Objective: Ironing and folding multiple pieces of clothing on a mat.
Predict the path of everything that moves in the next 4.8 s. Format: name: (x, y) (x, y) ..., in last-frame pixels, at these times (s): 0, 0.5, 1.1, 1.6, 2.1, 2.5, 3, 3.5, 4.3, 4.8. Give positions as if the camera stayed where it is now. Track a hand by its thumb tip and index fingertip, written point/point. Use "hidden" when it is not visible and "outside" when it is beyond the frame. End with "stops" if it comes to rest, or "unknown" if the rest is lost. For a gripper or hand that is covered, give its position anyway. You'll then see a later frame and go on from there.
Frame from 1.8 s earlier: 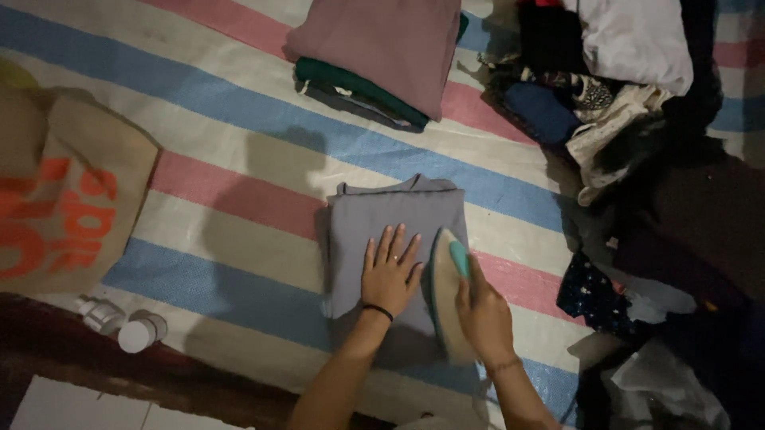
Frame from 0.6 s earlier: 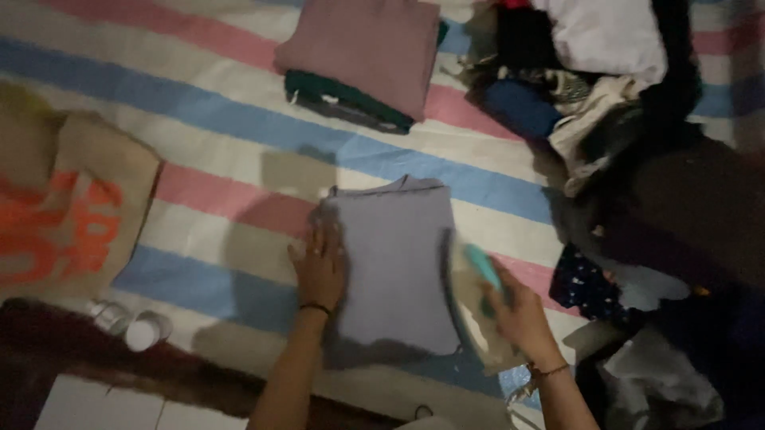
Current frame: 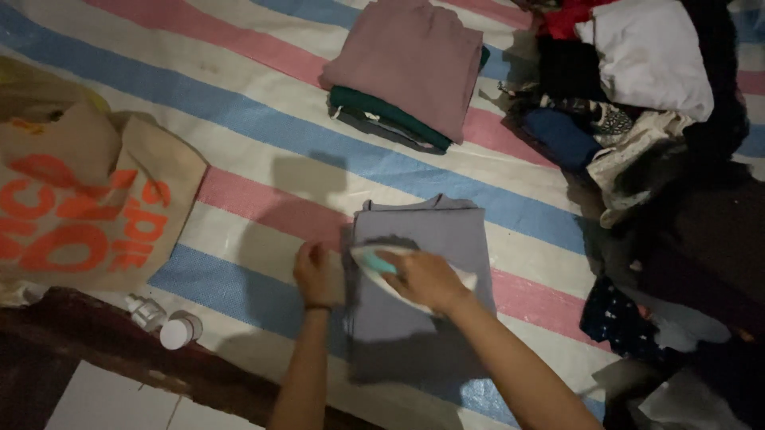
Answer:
white and teal iron: (406, 278) (443, 283) (531, 254) (595, 294) (588, 282) stops
folded lavender-gray garment: (421, 290) (421, 290) (421, 290) (421, 290) (421, 280) (423, 290) outside (408, 37) (407, 42) (407, 49)
left hand: (323, 245)/(322, 245) (368, 204)/(363, 216) (363, 205)/(359, 208) (357, 292)/(326, 284) (395, 309)/(354, 296) (380, 314)/(368, 293) outside (373, 59)/(378, 79) (398, 54)/(362, 67) (401, 93)/(354, 104)
right hand: (384, 275)/(378, 248) (448, 271)/(454, 243) (534, 229)/(555, 228) (575, 308)/(591, 293) (474, 311)/(485, 304) (470, 307)/(462, 302) outside/(479, 2) (458, 169)/(472, 150) stops

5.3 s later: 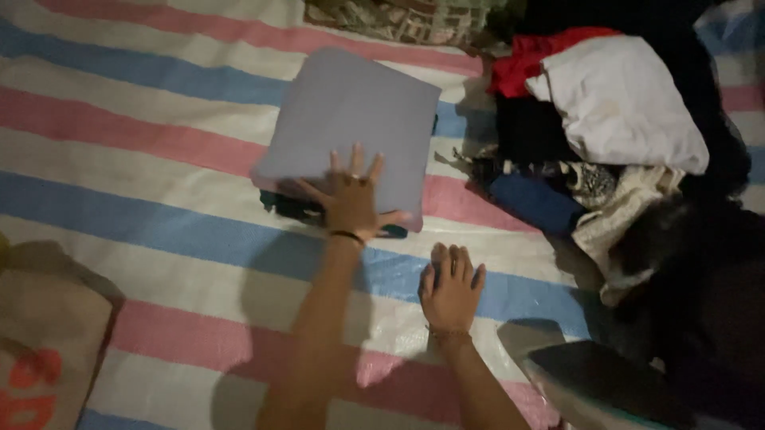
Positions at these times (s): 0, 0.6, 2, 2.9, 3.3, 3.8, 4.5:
left hand: (408, 211)/(380, 156) (373, 221)/(374, 171) outside outside outside outside outside/(11, 398)
right hand: (432, 270)/(447, 249) (435, 249)/(444, 235) outside outside outside outside outside

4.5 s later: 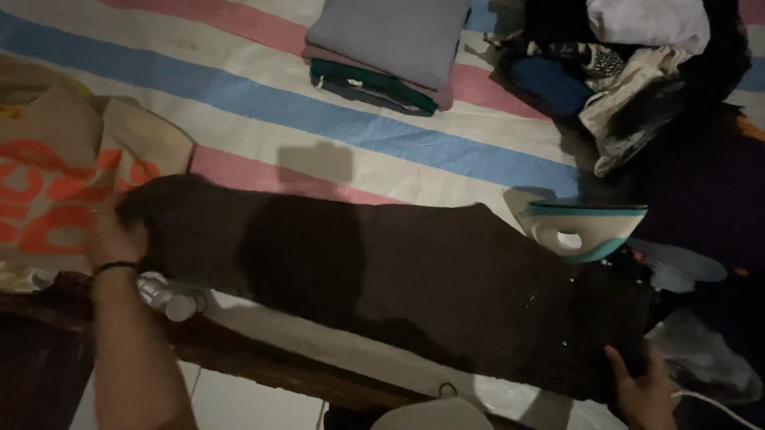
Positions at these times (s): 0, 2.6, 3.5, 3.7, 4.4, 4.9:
white and teal iron: (582, 231) (660, 364) (400, 294) (468, 321) (440, 290) (458, 286)
dark brown pants: (388, 281) (368, 281) (368, 281) (363, 276) (364, 280) (350, 273)
left hand: (136, 222)/(120, 195) (472, 247)/(463, 233) (227, 282)/(188, 299) (216, 268)/(167, 291) (149, 257)/(158, 243) (128, 251)/(128, 244)
right hand: (612, 347)/(631, 343) outside/(658, 423) (381, 304)/(372, 270) (448, 332)/(434, 296) (416, 293)/(414, 261) (453, 286)/(457, 263)

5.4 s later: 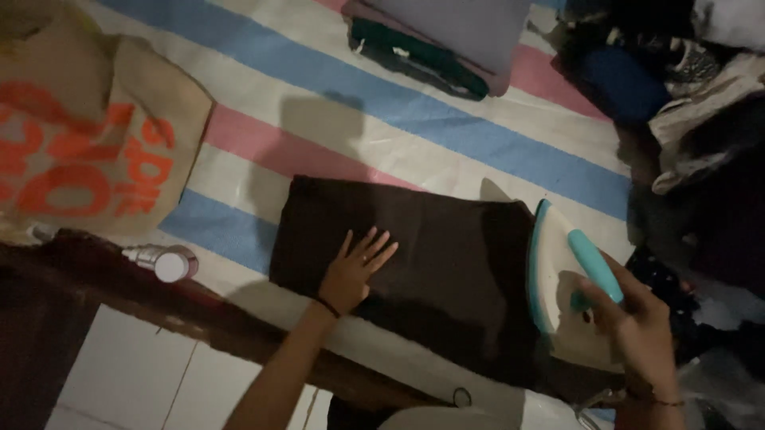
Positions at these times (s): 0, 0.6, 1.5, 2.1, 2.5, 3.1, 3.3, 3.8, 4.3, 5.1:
white and teal iron: (574, 289) (453, 281) (507, 258) (663, 296) (652, 309) (662, 324) (668, 336) (487, 300) (531, 286) (647, 320)
dark brown pants: (442, 272) (465, 281) (433, 295) (421, 266) (420, 263) (453, 278) (475, 274) (484, 276) stops
left hand: (360, 268)/(395, 245) (314, 217)/(308, 186) (312, 218)/(301, 208) (324, 230)/(323, 213) (402, 260)/(388, 222) (383, 262)/(370, 213) (512, 332)/(501, 265) (430, 266)/(432, 237) (448, 275)/(445, 241) (496, 335)/(531, 303)
right hand: (582, 285)/(591, 259) (434, 287)/(440, 248) (519, 253)/(526, 223) (691, 298)/(718, 284) (681, 310)/(702, 297) (693, 325)/(710, 313) (695, 335)/(713, 326) (474, 287)/(493, 255) (513, 274)/(537, 240) (625, 345)/(645, 336)

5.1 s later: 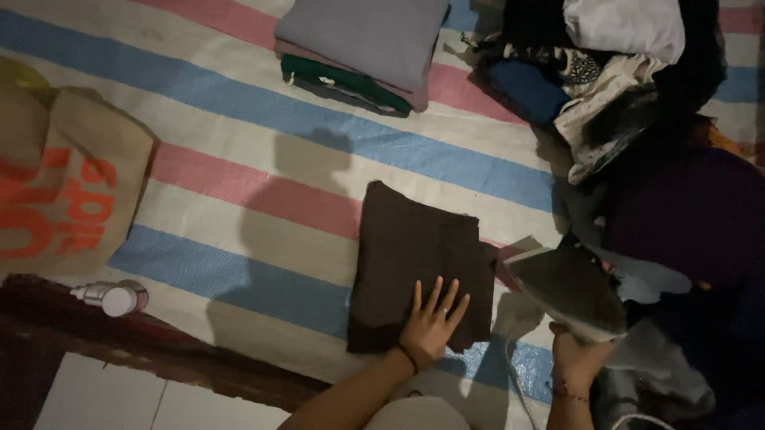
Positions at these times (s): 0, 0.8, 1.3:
white and teal iron: (569, 295) (575, 274) (575, 274)
dark brown pants: (418, 272) (372, 241) (373, 110)
left hand: (444, 331)/(468, 294) (341, 256)/(323, 244) (364, 87)/(367, 64)
right hand: (556, 322)/(571, 310) (536, 332)/(556, 325) (443, 269)/(445, 246)

